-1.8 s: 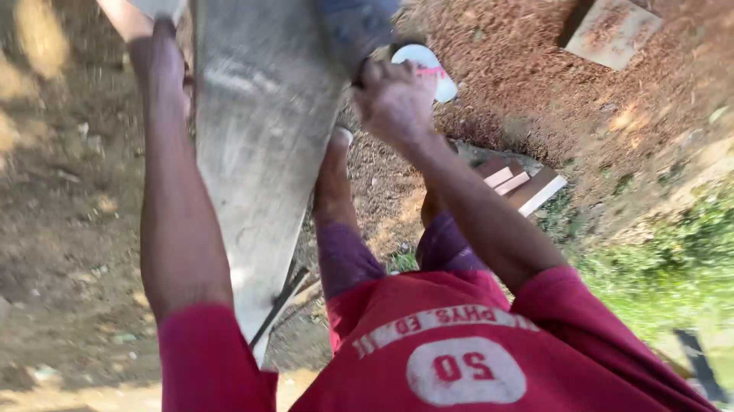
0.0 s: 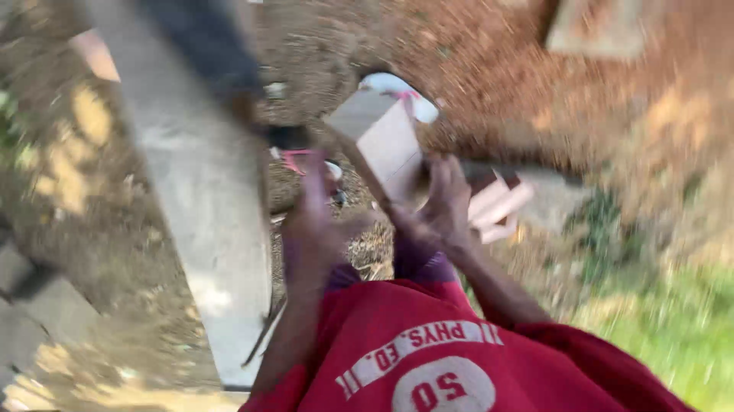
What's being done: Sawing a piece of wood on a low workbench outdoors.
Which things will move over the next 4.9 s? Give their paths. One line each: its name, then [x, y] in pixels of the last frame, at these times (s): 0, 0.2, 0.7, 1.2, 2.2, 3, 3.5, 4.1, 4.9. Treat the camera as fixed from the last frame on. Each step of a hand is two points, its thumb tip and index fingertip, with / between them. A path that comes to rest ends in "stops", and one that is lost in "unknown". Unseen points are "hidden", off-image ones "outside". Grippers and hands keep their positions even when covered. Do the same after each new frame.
hand saw with wooden handle: [218, 69] [218, 69] [236, 98] [255, 96] [117, 245] outside outside outside outside
pale wooden block: [381, 147] [260, 167] [192, 193] [208, 189] [168, 162] [187, 166] [145, 208] [193, 155] [188, 158]
left hand: [349, 186]/[307, 150] [291, 214]/[218, 169] [168, 209]/[152, 190] [188, 198]/[173, 168] [225, 181]/[185, 163] [154, 162]/[135, 142] [122, 238]/[97, 195] [146, 158]/[149, 151] [152, 158]/[143, 149]
right hand: [395, 206]/[428, 162] [303, 225]/[315, 159] [294, 151]/[276, 119] [304, 145]/[302, 128] [209, 299]/[217, 279] outside/[80, 380] outside outside outside

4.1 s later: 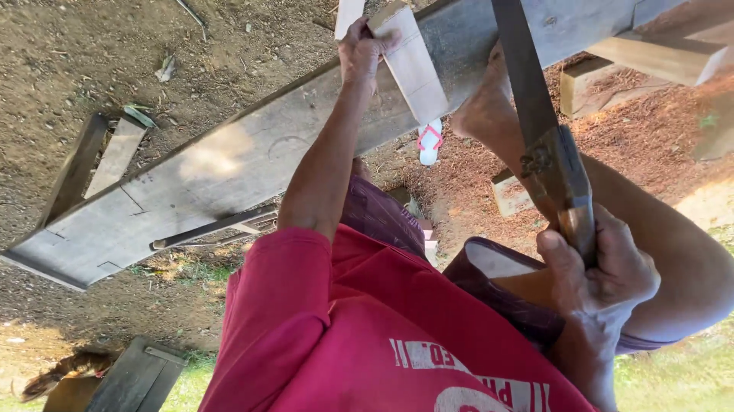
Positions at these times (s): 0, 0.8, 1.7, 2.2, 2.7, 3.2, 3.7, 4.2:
hand saw with wooden handle: [544, 135] [497, 135] [410, 69] [431, 45] [446, 44] [449, 38] [339, 53] [336, 51]
pale wooden block: [411, 65] [408, 65] [402, 69] [390, 64] [373, 57] [344, 45] [170, 98] [202, 112]
left hand: [394, 31]/[369, 12] [394, 35]/[378, 11] [375, 17]/[359, 15] unknown
right hand: [546, 226]/[576, 200] [504, 212]/[525, 189] [418, 107]/[422, 87] [458, 78]/[442, 79] [473, 78]/[456, 77] [490, 84]/[481, 117] [384, 101]/[396, 128] [370, 96]/[384, 117]

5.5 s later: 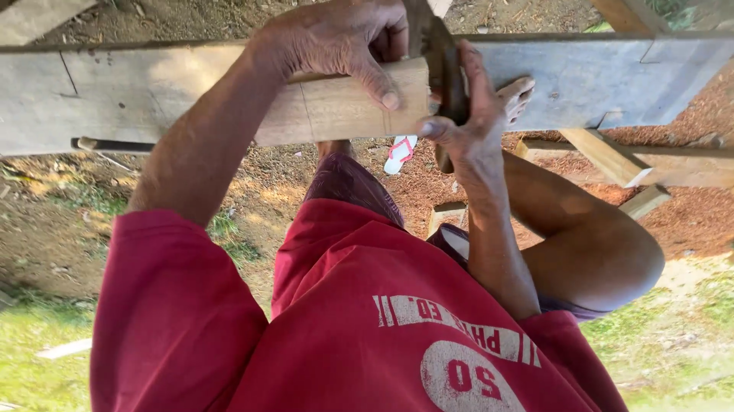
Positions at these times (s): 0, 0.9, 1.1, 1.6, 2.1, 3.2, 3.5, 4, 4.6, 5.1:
hand saw with wooden handle: [436, 51] [689, 11] outside [729, 16] [723, 6] [705, 2] [706, 12] [710, 35] [656, 210] [550, 181]
pale wooden block: [342, 105] outside outside outside outside outside outside outside outside [300, 56]
left hand: [390, 117]/[395, 57] outside outside unknown
right hand: [423, 121]/[463, 57] [731, 120]/outside outside outside outside outside outside outside [725, 188]/[706, 193] [507, 217]/[551, 217]

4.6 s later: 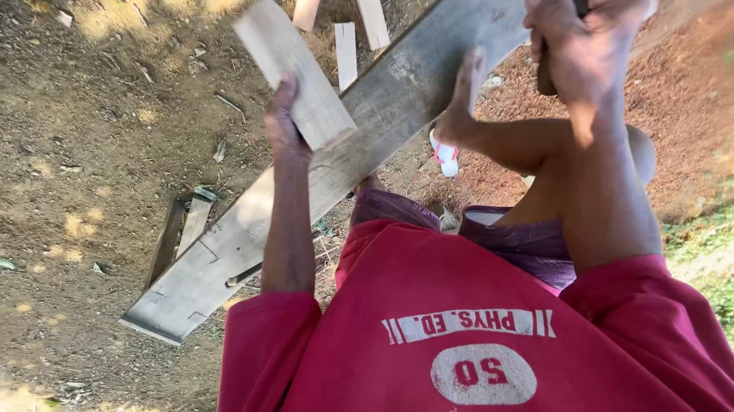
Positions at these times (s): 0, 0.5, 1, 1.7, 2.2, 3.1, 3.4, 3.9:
hand saw with wooden handle: [553, 51] [518, 90] [472, 83] [460, 102] [460, 102] [460, 102] [469, 99] [465, 87]
pale wooden block: [296, 78] [304, 153] [268, 232] [274, 232] stops
reddish wooden block: hidden hidden [466, 247] [466, 247] [467, 248] [510, 123] [408, 114] [399, 106]
left hand: [294, 84]/[295, 79] [315, 159]/[301, 160] [264, 229]/[260, 237] [382, 149]/[375, 118] [401, 163]/[389, 134] [490, 147]/[465, 128] [381, 107]/[378, 91] [363, 71]/[367, 79]
right hand: [545, 5]/[532, 21] [499, 145]/[534, 116] [446, 123]/[466, 93] [470, 239]/[465, 242] [459, 243]/[460, 256] [511, 140]/[496, 139] [472, 128]/[484, 114] [444, 132]/[455, 117]

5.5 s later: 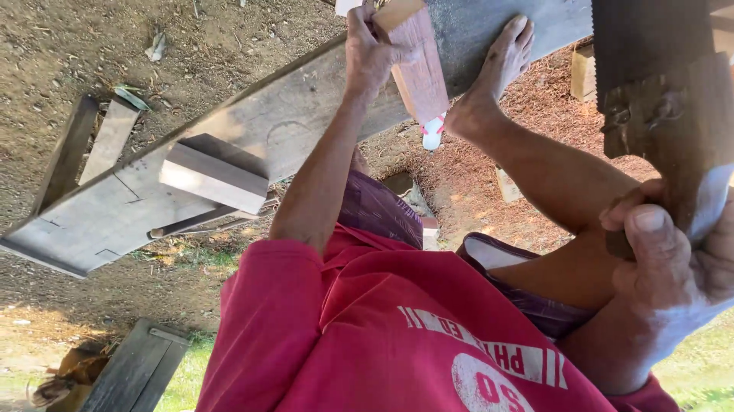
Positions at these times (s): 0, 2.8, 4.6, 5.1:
hand saw with wooden handle: [659, 92] [432, 95] [470, 168] [474, 172]
reddish wooden block: [415, 63] [403, 61] [401, 70] [403, 70]
left hand: [417, 52]/[379, 11] [381, 2]/[379, 14] [371, 18]/[366, 15] unknown
right hand: [641, 222]/[649, 215] [442, 136]/[440, 125] [495, 222]/[490, 196] [491, 226]/[489, 202]

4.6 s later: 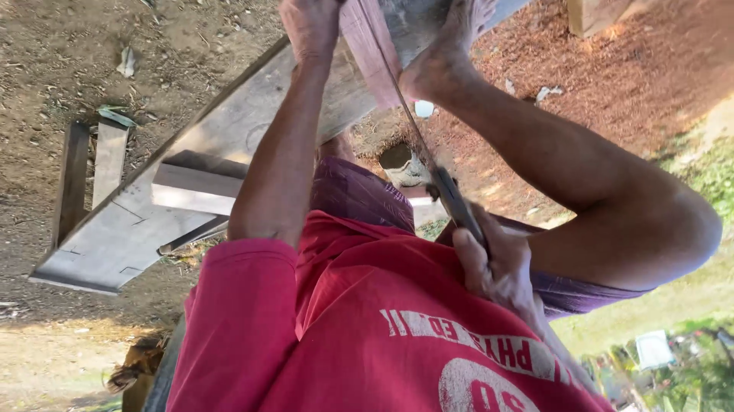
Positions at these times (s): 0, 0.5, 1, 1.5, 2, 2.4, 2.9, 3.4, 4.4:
hand saw with wooden handle: [431, 166] [435, 169] [398, 109] [378, 42] [358, 26] [406, 108] [410, 124] [419, 153] [424, 161]
right hand: [458, 221]/[455, 191] [455, 225]/[455, 197] [427, 169]/[429, 159] [400, 101]/[407, 124] [381, 80]/[386, 99] [420, 150]/[424, 146] [425, 169]/[429, 155] [438, 202]/[440, 178] [440, 211]/[438, 189]

